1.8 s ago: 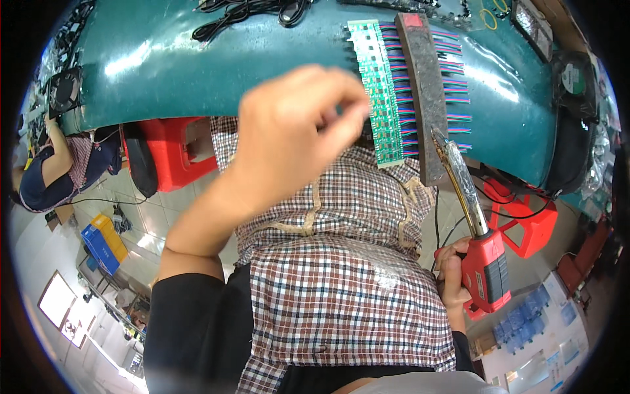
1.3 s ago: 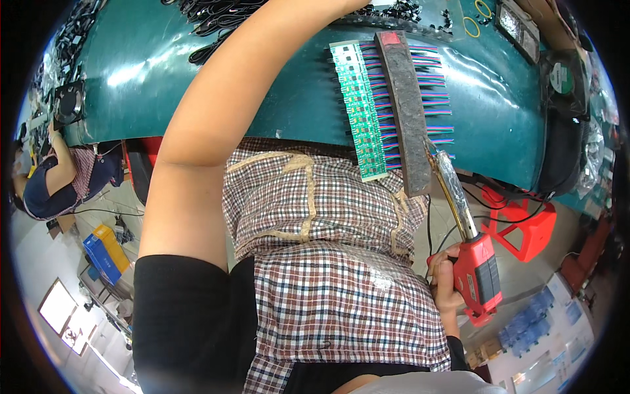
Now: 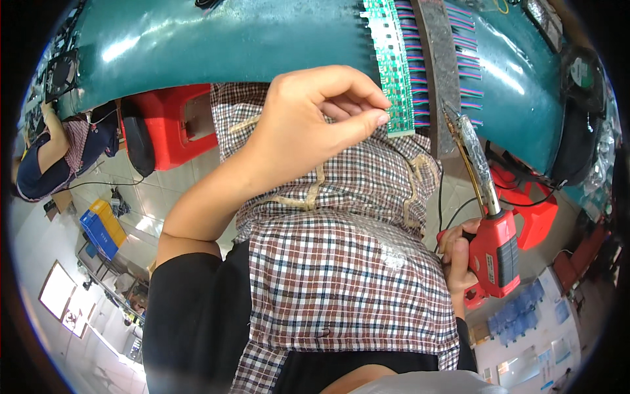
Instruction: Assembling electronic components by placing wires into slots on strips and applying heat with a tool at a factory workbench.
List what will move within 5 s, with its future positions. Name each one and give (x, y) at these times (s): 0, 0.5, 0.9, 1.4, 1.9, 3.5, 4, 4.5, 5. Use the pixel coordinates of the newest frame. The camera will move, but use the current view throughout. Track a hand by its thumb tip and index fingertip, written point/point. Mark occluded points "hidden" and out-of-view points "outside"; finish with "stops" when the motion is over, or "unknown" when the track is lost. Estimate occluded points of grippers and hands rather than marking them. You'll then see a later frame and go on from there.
red soldering gun: (493, 241) (487, 245) (479, 241) (474, 237) (476, 238) (475, 232) (489, 238) (518, 225) (528, 214)
left hand: (379, 119)/(380, 105) (375, 131)/(383, 121) (377, 129)/(380, 121) (373, 130)/(377, 121) (377, 128)/(377, 120) (374, 124)/(378, 115) (373, 128)/(377, 119) outside outside
right hand: (454, 239)/(466, 223) (447, 244)/(460, 228) (437, 243)/(441, 236) (431, 246)/(439, 234) (434, 245)/(441, 233) (433, 238)/(443, 223) (450, 238)/(456, 234) (483, 220)/(487, 213) (493, 210)/(496, 199)

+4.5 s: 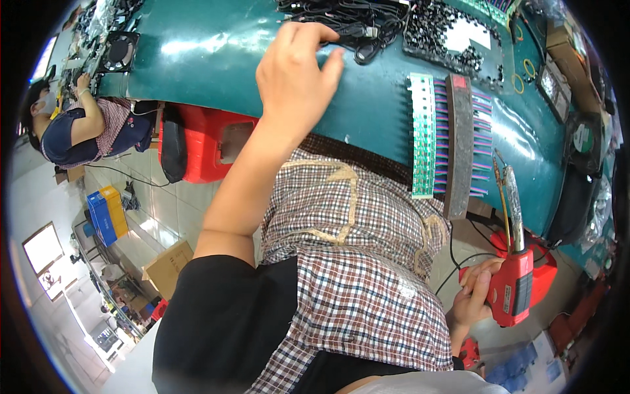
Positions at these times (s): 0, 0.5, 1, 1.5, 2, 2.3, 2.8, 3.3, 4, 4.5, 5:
red soldering gun: (512, 276) (522, 266) (547, 250) (560, 172) (545, 163) (551, 195) (516, 232) (513, 226) (521, 240) (522, 245) (515, 242)
bundled black USB cable: (362, 33) (322, 12) (425, 105) (427, 143) (443, 163) (424, 137) (396, 102) (401, 98) (405, 105) (411, 108) (411, 114)
left hand: (341, 51)/(335, 43) (316, 29)/(307, 19) (431, 118)/(397, 2) (462, 148)/(456, 156) (454, 172)/(461, 162) (420, 109)/(419, 103) (410, 100)/(410, 94) (410, 101)/(407, 94) (417, 105)/(412, 103) (424, 110)/(414, 105) (422, 114)/(412, 110)
right hand: (481, 272)/(486, 266) (491, 263)/(495, 254) (515, 244)/(520, 236) (499, 183)/(534, 156) (484, 176)/(499, 153) (502, 201)/(519, 175) (469, 246)/(484, 227) (469, 240)/(480, 225) (476, 251)/(487, 244) (479, 255)/(488, 239) (468, 255)/(477, 249)

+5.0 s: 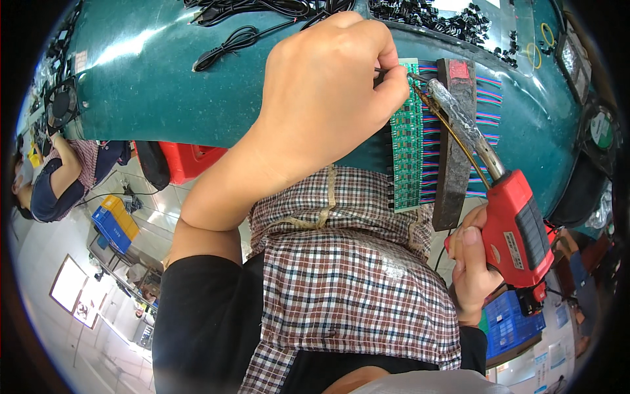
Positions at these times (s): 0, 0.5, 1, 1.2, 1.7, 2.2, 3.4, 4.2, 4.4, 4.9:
red soldering gun: (515, 217) (525, 225) (557, 227) (563, 233) (564, 247) (562, 246) (548, 164) (586, 211) (560, 205) (518, 212)
bundled black USB cable: (379, 72) (381, 75) (374, 74) (352, 66) (294, 49) (294, 49) (294, 49) (294, 49) hidden hidden
bundled black USB cable: hidden hidden hidden hidden hidden hidden (385, 154) (361, 93) (353, 62) hidden
left hand: (394, 70)/(379, 67) (388, 67)/(376, 63) (385, 63)/(372, 62) (392, 60)/(387, 48) outside unknown
right hand: (463, 227)/(472, 219) (475, 229)/(479, 229) (514, 223)/(512, 222) (526, 225)/(525, 222) (536, 238)/(534, 232) (534, 237)/(532, 230) (459, 189)/(496, 136) (527, 185)/(557, 168) (507, 210)/(527, 180) (471, 218)/(485, 202)

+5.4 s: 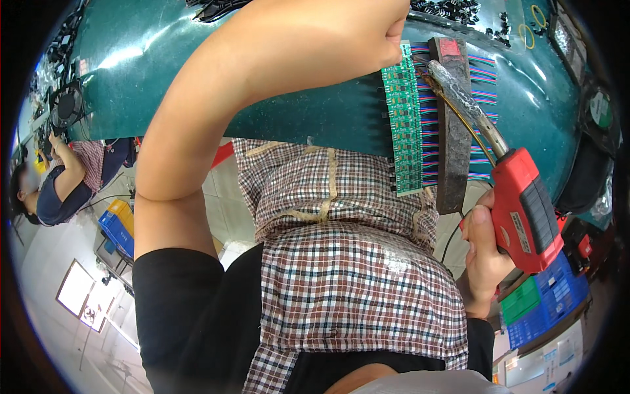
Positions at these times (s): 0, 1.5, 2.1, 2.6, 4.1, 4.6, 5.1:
red soldering gun: (522, 199) (526, 203) (522, 203) (515, 201) (580, 156) (579, 157) (608, 200)
left hand: (387, 31)/(363, 37) (382, 25)/(352, 24) (378, 33)/(344, 35) (375, 39)/(341, 46) (259, 17)/(254, 10) outside outside
right hand: (474, 207)/(489, 189) (478, 208)/(489, 205) (474, 213)/(487, 196) (469, 211)/(479, 202) (567, 154)/(558, 157) (568, 153)/(558, 154) (583, 184)/(585, 174)

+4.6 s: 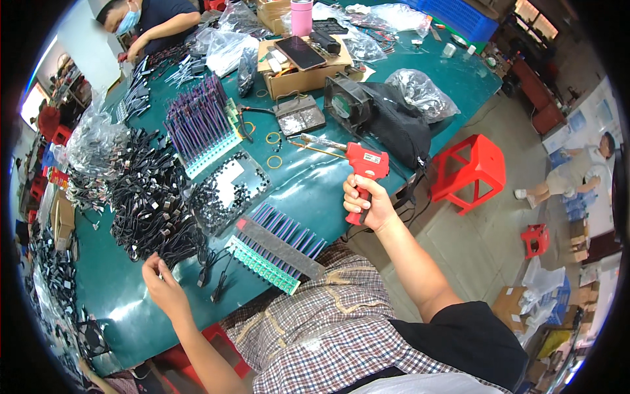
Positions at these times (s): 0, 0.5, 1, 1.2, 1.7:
red soldering gun: (366, 164) (363, 164) (318, 199) (318, 201) (295, 241)
bundled black USB cable: hidden (217, 278) (248, 281) (252, 282) (263, 292)
left hand: (161, 262)/(159, 261) (205, 253)/(207, 251) (260, 264)/(260, 265) (266, 267)/(264, 266) (285, 288)/(280, 282)
right hand: (358, 176)/(355, 186) (342, 194)/(342, 186) (295, 252)/(292, 214) (298, 254)/(294, 217) (297, 281)/(284, 248)

